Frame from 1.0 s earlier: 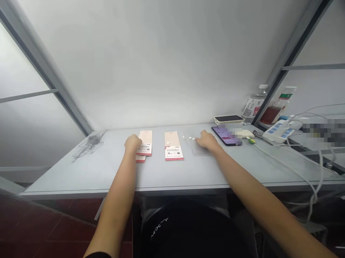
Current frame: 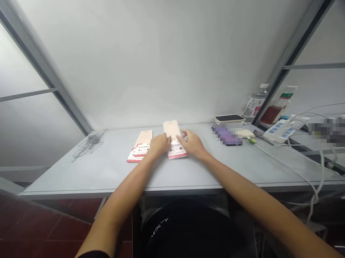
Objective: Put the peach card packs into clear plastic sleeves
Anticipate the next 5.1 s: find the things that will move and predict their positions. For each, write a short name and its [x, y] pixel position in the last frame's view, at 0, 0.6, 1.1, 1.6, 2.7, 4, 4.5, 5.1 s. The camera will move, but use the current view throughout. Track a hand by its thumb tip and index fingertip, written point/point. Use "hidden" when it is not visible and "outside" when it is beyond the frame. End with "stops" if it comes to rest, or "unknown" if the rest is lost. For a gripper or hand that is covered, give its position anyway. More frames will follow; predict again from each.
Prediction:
peach card pack with red and white label: [175, 140] [182, 135] [181, 139] [182, 140] [181, 141] [181, 144] stops
clear plastic sleeve: [175, 140] [182, 135] [181, 138] [182, 140] [181, 141] [181, 144] stops
left hand: [170, 137]/[166, 141] [178, 134]/[173, 136] [174, 136]/[174, 140] [177, 135]/[176, 141] [177, 135]/[175, 143] [176, 133]/[173, 140] [177, 135]/[175, 140] [177, 134]/[175, 143]
right hand: [178, 137]/[180, 134] [179, 134]/[178, 136] [176, 138]/[177, 140] [178, 137]/[178, 139] [178, 138]/[181, 143] [177, 139]/[177, 142] [177, 137]/[176, 136] [178, 137]/[178, 138]

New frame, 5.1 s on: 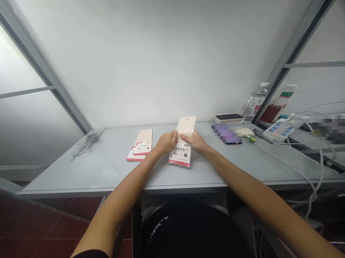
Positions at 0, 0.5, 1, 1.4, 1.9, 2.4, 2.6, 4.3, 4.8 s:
peach card pack with red and white label: [183, 142] [182, 138] [185, 135] [185, 135] [182, 135] [174, 132] [155, 129] [146, 139] [145, 138]
clear plastic sleeve: [183, 142] [181, 138] [183, 135] [183, 135] [182, 135] [189, 134] [195, 140] [202, 146] [204, 146]
left hand: [177, 132]/[175, 141] [172, 128]/[170, 137] [169, 127]/[165, 135] [169, 130]/[165, 137] [176, 132]/[173, 134] [168, 124]/[165, 130] [149, 124]/[149, 127] [153, 143]/[141, 140] [148, 140]/[136, 136]
right hand: [179, 135]/[178, 137] [180, 132]/[179, 133] [183, 130]/[183, 130] [183, 130]/[182, 129] [182, 129]/[180, 130] [186, 125]/[187, 129] [190, 128]/[192, 129] [192, 142]/[204, 142] [196, 136]/[198, 138]

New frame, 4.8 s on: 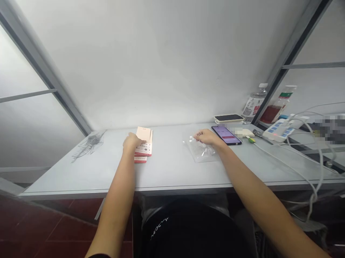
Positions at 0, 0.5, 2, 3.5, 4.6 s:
peach card pack with red and white label: [143, 140] [144, 122] [168, 128] [153, 120] [170, 131]
clear plastic sleeve: [201, 148] [191, 133] [183, 135] stops
left hand: [147, 142]/[135, 137] [144, 123]/[142, 124] [169, 129]/[169, 132] [154, 124]/[155, 130] [168, 127]/[168, 138]
right hand: [193, 138]/[195, 139] [190, 125]/[190, 126] [178, 134]/[178, 133] stops

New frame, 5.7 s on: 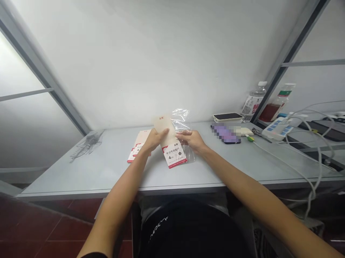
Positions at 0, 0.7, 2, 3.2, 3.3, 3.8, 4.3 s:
peach card pack with red and white label: [170, 141] [169, 147] [170, 150] [170, 151] [170, 151] [172, 155] [172, 154]
clear plastic sleeve: [182, 136] [184, 144] [185, 144] [186, 148] [186, 148] [185, 150] [185, 153]
right hand: [176, 135]/[178, 135] [174, 140]/[173, 138] [178, 133]/[177, 125] [178, 128]/[177, 130] [178, 129]/[176, 129] [176, 132]/[174, 129] [175, 139]/[176, 134]

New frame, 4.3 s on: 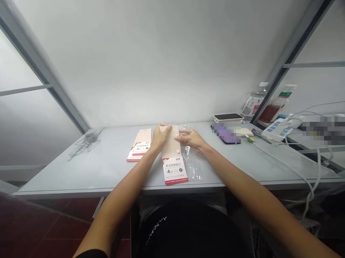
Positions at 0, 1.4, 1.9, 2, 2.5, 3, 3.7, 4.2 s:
peach card pack with red and white label: [172, 153] [180, 134] [180, 137] [181, 137] [179, 132] [179, 132] [179, 133] [178, 135]
clear plastic sleeve: [186, 153] [182, 135] [180, 137] [181, 137] [178, 132] [179, 132] [179, 133] [178, 135]
left hand: [173, 125]/[169, 126] [175, 131]/[175, 136] [178, 135]/[170, 137] [177, 132]/[173, 135] [178, 134]/[172, 137] [172, 125]/[177, 132] [176, 129]/[175, 135] [176, 131]/[175, 136]
right hand: [175, 138]/[177, 133] [180, 131]/[180, 129] [177, 133]/[177, 134] [179, 131]/[177, 132] [177, 133]/[178, 133] [178, 132]/[177, 131] [177, 133]/[177, 132] [177, 135]/[176, 135]

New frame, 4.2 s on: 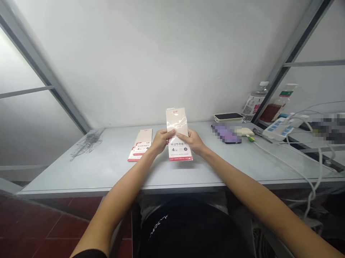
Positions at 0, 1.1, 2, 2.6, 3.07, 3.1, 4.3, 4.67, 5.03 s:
peach card pack with red and white label: [143, 141] [143, 141] [143, 141] [143, 141] [145, 141] [145, 141] [141, 135] [152, 123] [185, 135]
clear plastic sleeve: hidden hidden hidden [200, 146] [200, 146] [200, 146] [199, 137] [199, 135] [194, 131]
peach card pack with red and white label: [178, 135] [179, 134] [176, 136] [170, 146] stops
clear plastic sleeve: [178, 135] [179, 134] [176, 136] [170, 146] stops
left hand: [177, 131]/[175, 136] [176, 131]/[174, 138] [175, 133]/[171, 139] [167, 142]/[159, 143] [150, 144]/[139, 143] [150, 144]/[139, 144] [143, 136]/[137, 133] [154, 125]/[150, 122] [186, 138]/[185, 140]
right hand: [177, 135]/[176, 134] [179, 134]/[176, 134] [177, 133]/[179, 138] [189, 136]/[199, 134] [191, 141]/[199, 142] [191, 141]/[199, 142] [195, 138]/[205, 131] [194, 129]/[197, 132] [188, 127]/[186, 130]

